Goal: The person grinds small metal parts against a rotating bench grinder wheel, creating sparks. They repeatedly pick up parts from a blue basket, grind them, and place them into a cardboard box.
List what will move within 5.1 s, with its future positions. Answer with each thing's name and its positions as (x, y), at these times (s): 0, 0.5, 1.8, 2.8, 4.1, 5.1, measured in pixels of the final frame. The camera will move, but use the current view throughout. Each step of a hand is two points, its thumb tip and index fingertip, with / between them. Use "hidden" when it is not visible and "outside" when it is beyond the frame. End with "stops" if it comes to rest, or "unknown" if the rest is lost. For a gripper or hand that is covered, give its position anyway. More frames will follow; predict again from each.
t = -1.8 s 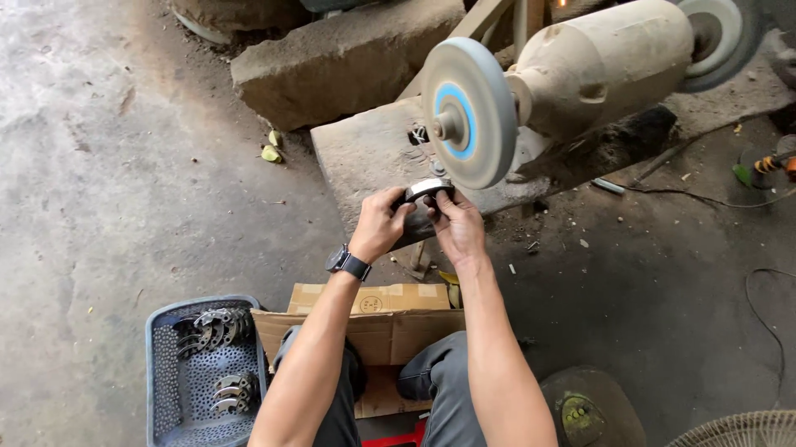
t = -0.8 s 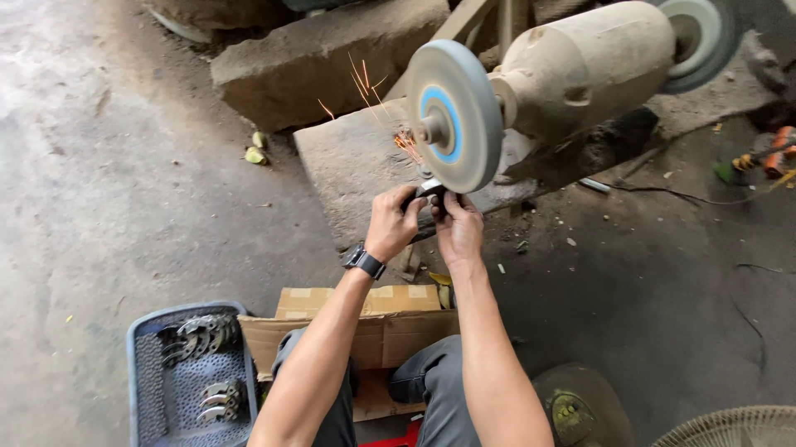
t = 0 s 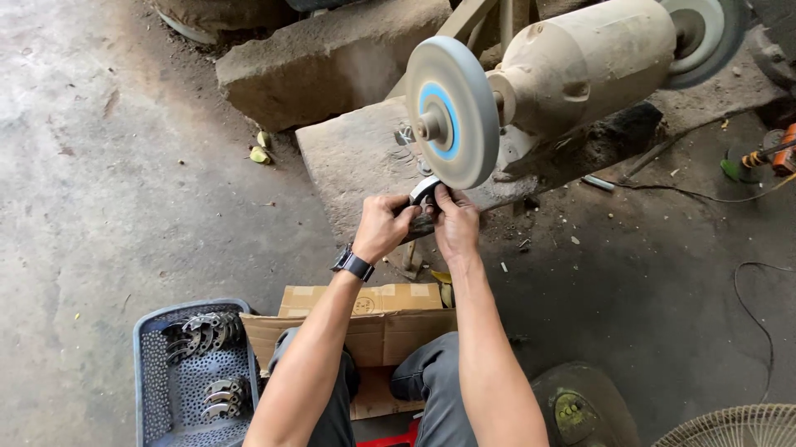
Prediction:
curved metal brake shoe: (424, 189) (415, 187) (422, 186) (413, 183) (416, 184) (406, 179)
left hand: (415, 208)/(414, 205) (404, 204)/(404, 198) (411, 203)/(409, 198) (399, 198)/(398, 189) (406, 201)/(405, 191) (389, 195)/(388, 186)
right hand: (440, 187)/(437, 179) (432, 186)/(429, 180) (440, 190)/(437, 184) (431, 188)/(427, 184) (435, 186)/(431, 181) (423, 183)/(417, 180)

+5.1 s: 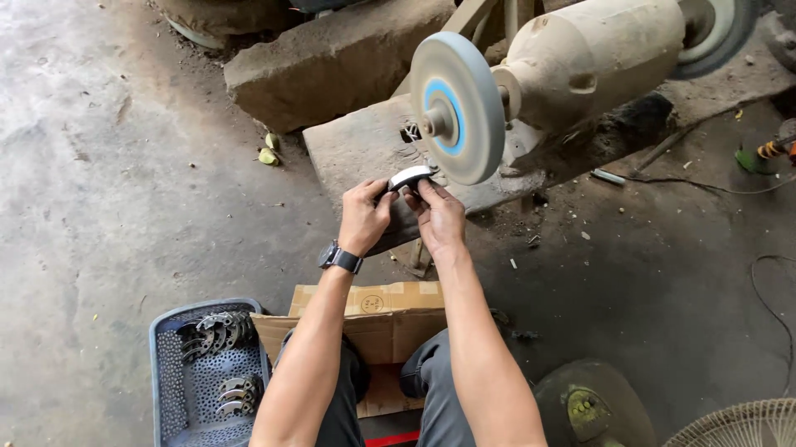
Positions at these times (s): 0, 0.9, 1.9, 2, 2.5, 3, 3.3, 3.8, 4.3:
curved metal brake shoe: (409, 176) (417, 177) (411, 181) (418, 183) (432, 184) (449, 186) (427, 178) (451, 191) (445, 191)
left hand: (392, 192)/(391, 183) (403, 195)/(401, 187) (390, 194)/(389, 182) (398, 196)/(396, 184) (426, 194)/(422, 190) (446, 192)/(439, 185) (413, 196)/(410, 185) (435, 189)/(436, 196) (435, 200)/(431, 208)
right hand: (427, 180)/(421, 177) (434, 182)/(431, 176) (430, 186)/(426, 178) (436, 188)/(432, 180) (457, 182)/(455, 173) (477, 179)/(474, 170) (443, 180)/(440, 175) (466, 195)/(458, 191) (461, 191)/(459, 187)

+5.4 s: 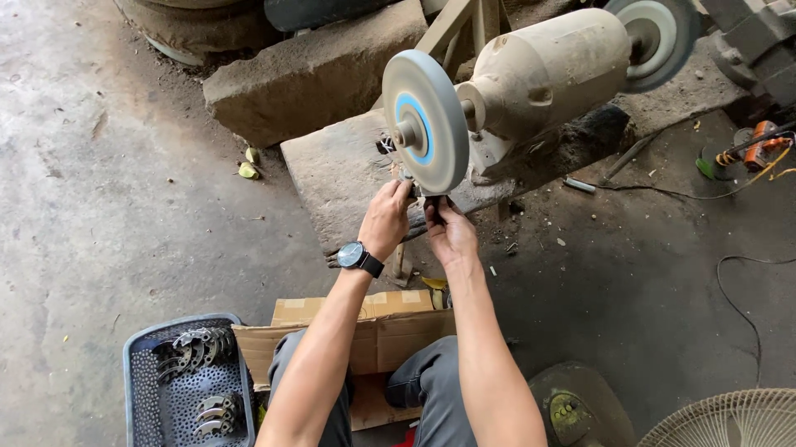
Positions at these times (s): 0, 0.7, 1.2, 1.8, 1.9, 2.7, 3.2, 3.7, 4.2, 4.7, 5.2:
curved metal brake shoe: (425, 197) (394, 192) (266, 276) (169, 354) (186, 352) hidden hidden hidden hidden hidden hidden
curved metal brake shoe: hidden hidden hidden hidden hidden hidden hidden (483, 309) (500, 302) (434, 255) (394, 221)
left hand: (401, 200)/(410, 183) (373, 210)/(370, 195) (271, 315)/(265, 289) (190, 362)/(180, 359) (206, 356)/(197, 358) (222, 332)/(208, 329) (455, 339)/(463, 316) (478, 329)/(480, 308) (463, 322)/(465, 304) (409, 268)/(416, 262) (373, 230)/(376, 225)
right hand: (443, 200)/(439, 192) (410, 194)/(405, 189) (273, 259)/(265, 259) (184, 304)/(180, 300) (187, 302)/(184, 297) (246, 292)/(241, 289) (536, 292)/(541, 286) (488, 315)/(493, 307) (504, 304)/(499, 307) (465, 239)/(442, 252) (409, 225)/(406, 218)

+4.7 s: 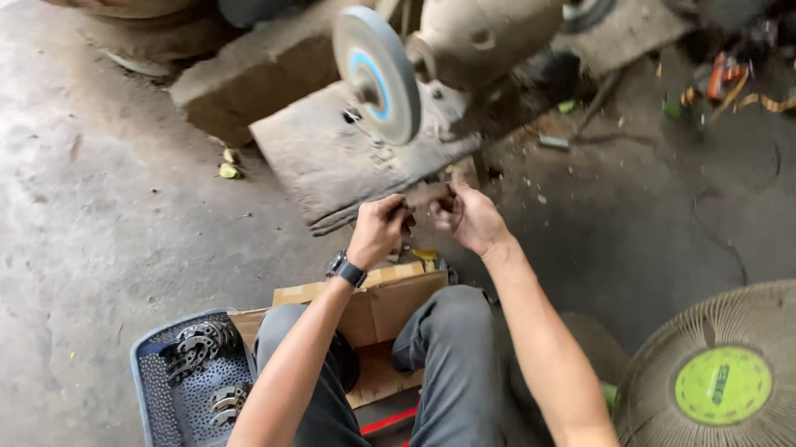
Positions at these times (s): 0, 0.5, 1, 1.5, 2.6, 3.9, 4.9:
curved metal brake shoe: (427, 196) (386, 178) (381, 176) (373, 171) (367, 169) stops
left hand: (406, 212)/(411, 207) (368, 185)/(370, 180) (368, 175)/(366, 174) (362, 175)/(359, 173) (356, 182)/(354, 177) (359, 189)/(359, 185) (348, 187)/(348, 177)
right hand: (452, 176)/(433, 192) (400, 183)/(396, 178) (398, 178)/(396, 172) (391, 173)/(387, 169) (383, 170)/(381, 165) (383, 170)/(379, 166) (375, 172)/(372, 164)

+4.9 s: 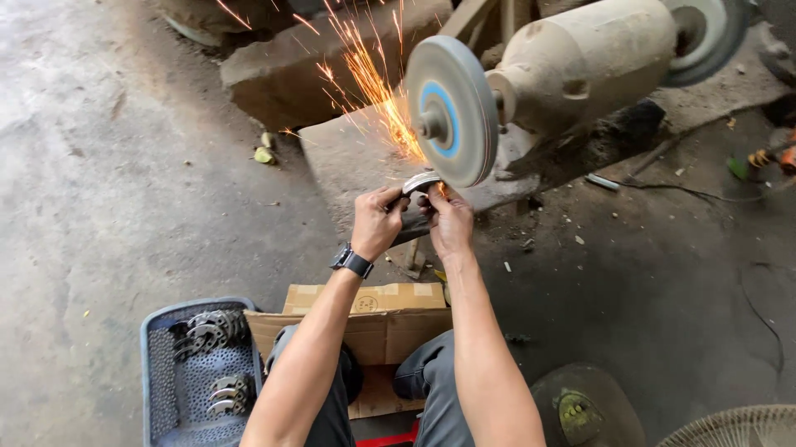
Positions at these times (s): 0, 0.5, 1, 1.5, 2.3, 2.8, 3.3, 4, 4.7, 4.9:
curved metal brake shoe: (420, 183) (442, 196) (449, 193) (428, 189) (441, 192) (403, 193) (206, 319) (163, 379) (155, 339) hidden
left hand: (404, 200)/(406, 190) (423, 200)/(421, 191) (433, 195)/(435, 195) (421, 206)/(422, 208) (416, 199)/(426, 186) (385, 216)/(385, 207) (217, 358)/(213, 333) (178, 378)/(173, 381) (152, 336)/(153, 339) (125, 318)/(128, 316)
right hand: (433, 186)/(429, 176) (456, 200)/(446, 195) (465, 195)/(454, 192) (446, 185)/(438, 183) (452, 196)/(448, 187) (418, 190)/(410, 186) (210, 304)/(207, 308) (72, 377)/(69, 373) (93, 336)/(88, 330) (112, 338)/(105, 331)

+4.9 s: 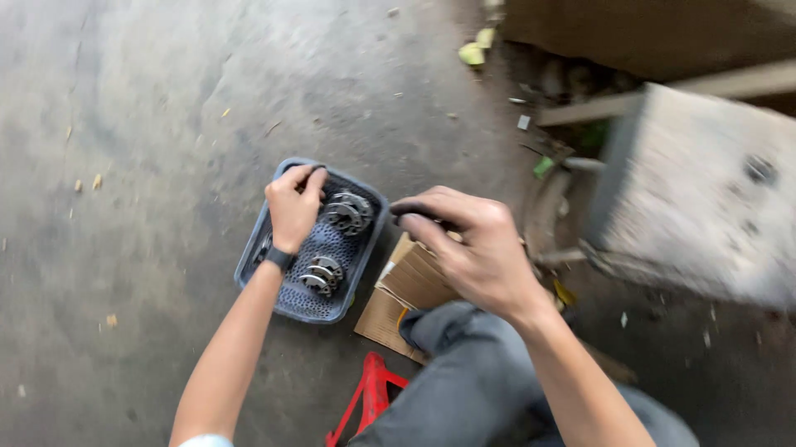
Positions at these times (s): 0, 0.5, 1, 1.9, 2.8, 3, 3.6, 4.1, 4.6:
curved metal brake shoe: hidden hidden (576, 345) hidden (682, 335) outside (737, 235) (721, 218) (733, 218)
left hand: (320, 171)/(321, 170) outside outside/(778, 438) (759, 411)/(750, 396) (762, 393)/(756, 379) (762, 359)/(766, 338) (724, 243)/(739, 225) (723, 218)/(714, 210) (733, 218)/(734, 206)
right hand: (407, 222)/(398, 207) outside (579, 354)/(586, 351) (595, 343)/(596, 340) (688, 339)/(688, 329) (784, 356)/outside (731, 241)/(731, 228) (726, 228)/(724, 212) (742, 230)/(736, 214)

